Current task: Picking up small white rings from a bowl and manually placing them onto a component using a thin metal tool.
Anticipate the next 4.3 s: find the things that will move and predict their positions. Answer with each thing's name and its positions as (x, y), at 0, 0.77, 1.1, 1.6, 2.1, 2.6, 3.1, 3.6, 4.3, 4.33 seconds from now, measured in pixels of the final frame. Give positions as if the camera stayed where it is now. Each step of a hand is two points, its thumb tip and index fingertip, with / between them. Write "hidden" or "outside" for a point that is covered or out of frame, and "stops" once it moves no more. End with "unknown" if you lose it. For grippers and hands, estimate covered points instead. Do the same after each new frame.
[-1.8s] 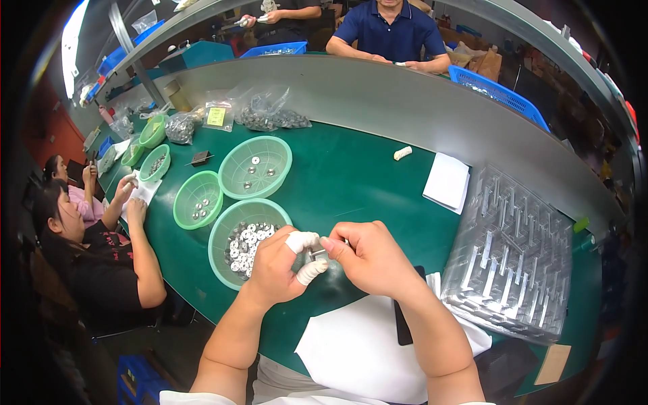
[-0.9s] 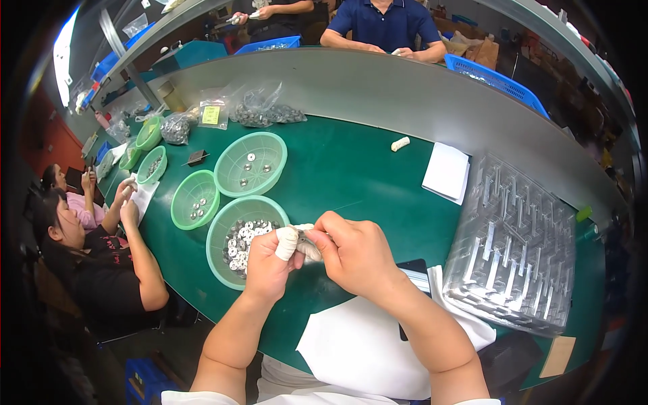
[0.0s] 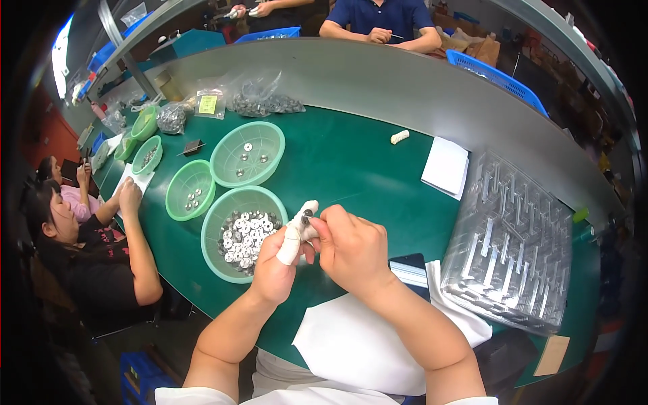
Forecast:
thin metal pin tool: (311, 221) (321, 237) (304, 239) (320, 239) (321, 238) (321, 236) (327, 241) (323, 241) (325, 247) (325, 248)
small silvery-white ring: (307, 216) (308, 241) (296, 239) (307, 244) (313, 241) (311, 237) (318, 246) (319, 243) (316, 251) (316, 252)
left hand: (293, 228)/(317, 212) (325, 250)/(310, 238) (302, 242)/(303, 256) (331, 255)/(311, 233) (316, 247)/(308, 237) (324, 248)/(310, 253) (335, 263)/(312, 241) (324, 253)/(306, 250) (329, 262)/(305, 250) (328, 264)/(303, 252)
right hand: (318, 220)/(329, 228) (319, 230)/(332, 246) (313, 233)/(322, 237) (319, 226)/(332, 247) (319, 228)/(337, 247) (318, 227)/(334, 239) (326, 223)/(338, 249) (323, 228)/(339, 246) (323, 230)/(332, 253) (323, 230)/(333, 254)

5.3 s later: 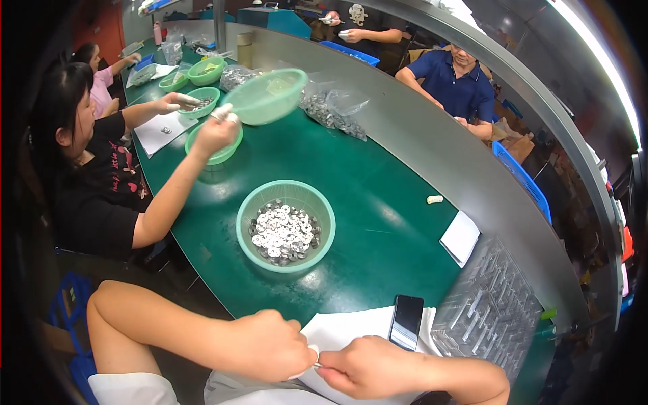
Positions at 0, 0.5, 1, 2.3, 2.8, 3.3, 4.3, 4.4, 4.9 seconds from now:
thin metal pin tool: (319, 366) (355, 335) (335, 292) (360, 269) (369, 247) (363, 248) (356, 258) (351, 262) (363, 262)
small silvery-white ring: hidden hidden hidden hidden (351, 240) (352, 244) (340, 254) (340, 259) (350, 261)
left hand: (290, 361)/(288, 354) (248, 245)/(236, 251) (208, 135)/(209, 129) (288, 243)/(294, 236) (346, 239)/(360, 231) (347, 253)/(362, 234) (350, 255)/(341, 264) (349, 256)/(339, 270) (342, 234)/(365, 256)
right hand: (323, 375)/(337, 374) (367, 345)/(383, 349) (346, 299)/(355, 310) (368, 273)/(375, 287) (377, 254)/(378, 263) (365, 258)/(373, 266) (364, 263)/(370, 271) (362, 264)/(368, 272) (367, 266)/(378, 268)

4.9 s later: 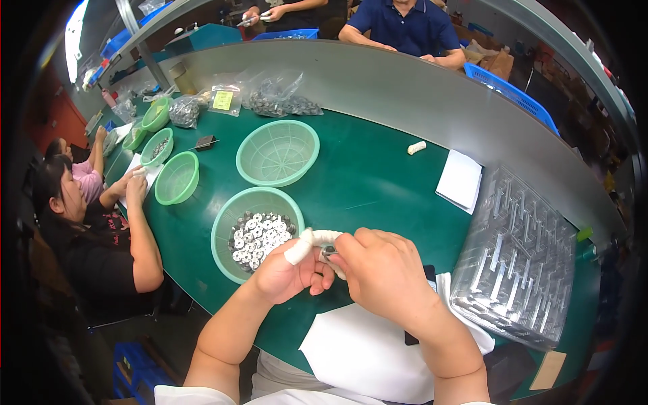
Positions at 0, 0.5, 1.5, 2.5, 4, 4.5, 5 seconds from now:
thin metal pin tool: (332, 253) (327, 254) (333, 258) (351, 254) (349, 228) (342, 228) (349, 237)
small silvery-white ring: (328, 251) (321, 256) hidden (190, 191) stops
small silvery-white ring: hidden hidden hidden hidden (335, 224) (336, 229) (322, 231)
left hand: (305, 227)/(343, 242) (311, 231)/(346, 250) (162, 152)/(170, 157) (270, 244)/(277, 223) (328, 240)/(333, 218) (319, 237)/(330, 216) (315, 225)/(329, 209)
right hand: (339, 255)/(351, 255) (334, 257)/(338, 252) (337, 254)/(351, 252) (337, 258)/(353, 255) (349, 231)/(359, 234) (349, 232)/(358, 236) (359, 244)/(364, 239)

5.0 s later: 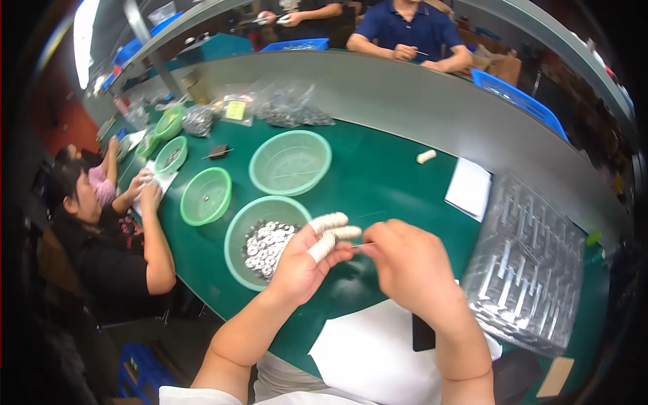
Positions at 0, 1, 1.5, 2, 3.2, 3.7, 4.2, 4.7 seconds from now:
thin metal pin tool: (360, 245) (356, 252) (355, 244) (357, 235) (353, 234) (357, 241) (341, 244) (340, 244)
small silvery-white ring: (335, 239) (209, 197) stops
small silvery-white ring: hidden hidden hidden (338, 228) (344, 234) (330, 244) (328, 242) hidden
left hand: (328, 234)/(342, 219) (286, 262)/(293, 237) (297, 228)/(302, 218) (331, 232)/(342, 218) (340, 249)/(343, 225) (328, 248)/(324, 235) (323, 235)/(328, 230) (326, 237)/(333, 231)
right hand: (370, 252)/(374, 248) (361, 256)/(374, 253) (360, 249)/(371, 247) (364, 239)/(368, 235) (366, 233)/(371, 234) (365, 233)/(366, 240) (350, 244)/(355, 246) (348, 241)/(357, 244)

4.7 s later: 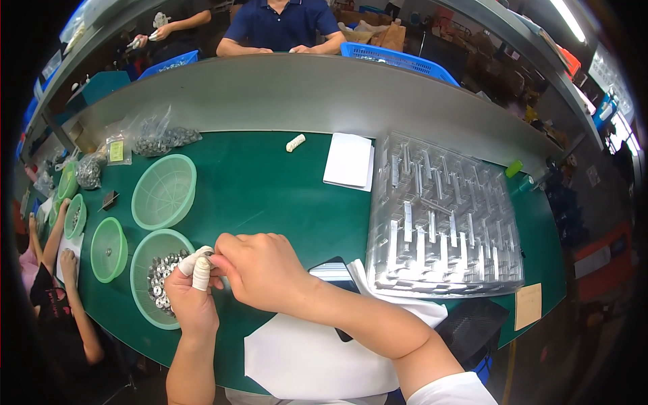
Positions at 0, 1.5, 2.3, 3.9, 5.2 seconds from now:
thin metal pin tool: (212, 263) (230, 263) (215, 267) (225, 286) (212, 324)
small silvery-white ring: hidden (216, 269) (202, 272) (215, 297) hidden
left hand: (203, 259)/(209, 249) (233, 271)/(225, 255) (203, 271)/(225, 275) (243, 301)/(219, 290) (142, 242)/(145, 268)
right hand: (219, 257)/(229, 257) (231, 256)/(241, 265) (220, 260)/(229, 265) (222, 274)/(240, 291) (233, 330)/(254, 328)

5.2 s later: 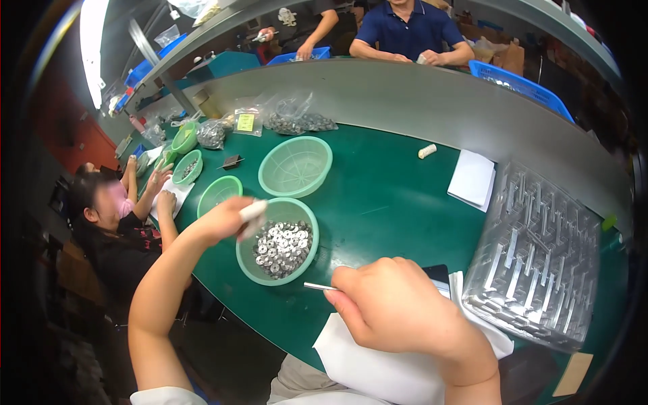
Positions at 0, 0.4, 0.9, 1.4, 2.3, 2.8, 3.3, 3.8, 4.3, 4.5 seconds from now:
thin metal pin tool: (320, 287) (323, 273) (329, 271) (327, 251) (340, 237) (344, 243) (338, 251) (335, 250) (338, 244) (357, 243)
small silvery-white ring: hidden (267, 179) (307, 169) stops
small silvery-white ring: hidden hidden hidden hidden (331, 235) (335, 244) (332, 252) (336, 251) (341, 250) (272, 208)
left hand: (265, 203)/(259, 226) (273, 184)/(270, 174) (287, 257)/(287, 245) (294, 226)/(292, 222) (328, 245)/(326, 230) (339, 258)/(334, 232) (334, 263)/(330, 243) (306, 246)/(340, 233) (322, 230)/(357, 239) (246, 199)/(271, 192)
right hand: (337, 297)/(357, 301) (337, 282)/(354, 289) (341, 280)/(357, 286) (339, 257)/(352, 265) (350, 245)/(360, 254) (354, 243)/(364, 256) (349, 251)/(359, 263) (345, 249)/(355, 256) (344, 242)/(343, 237) (360, 235)/(363, 234)

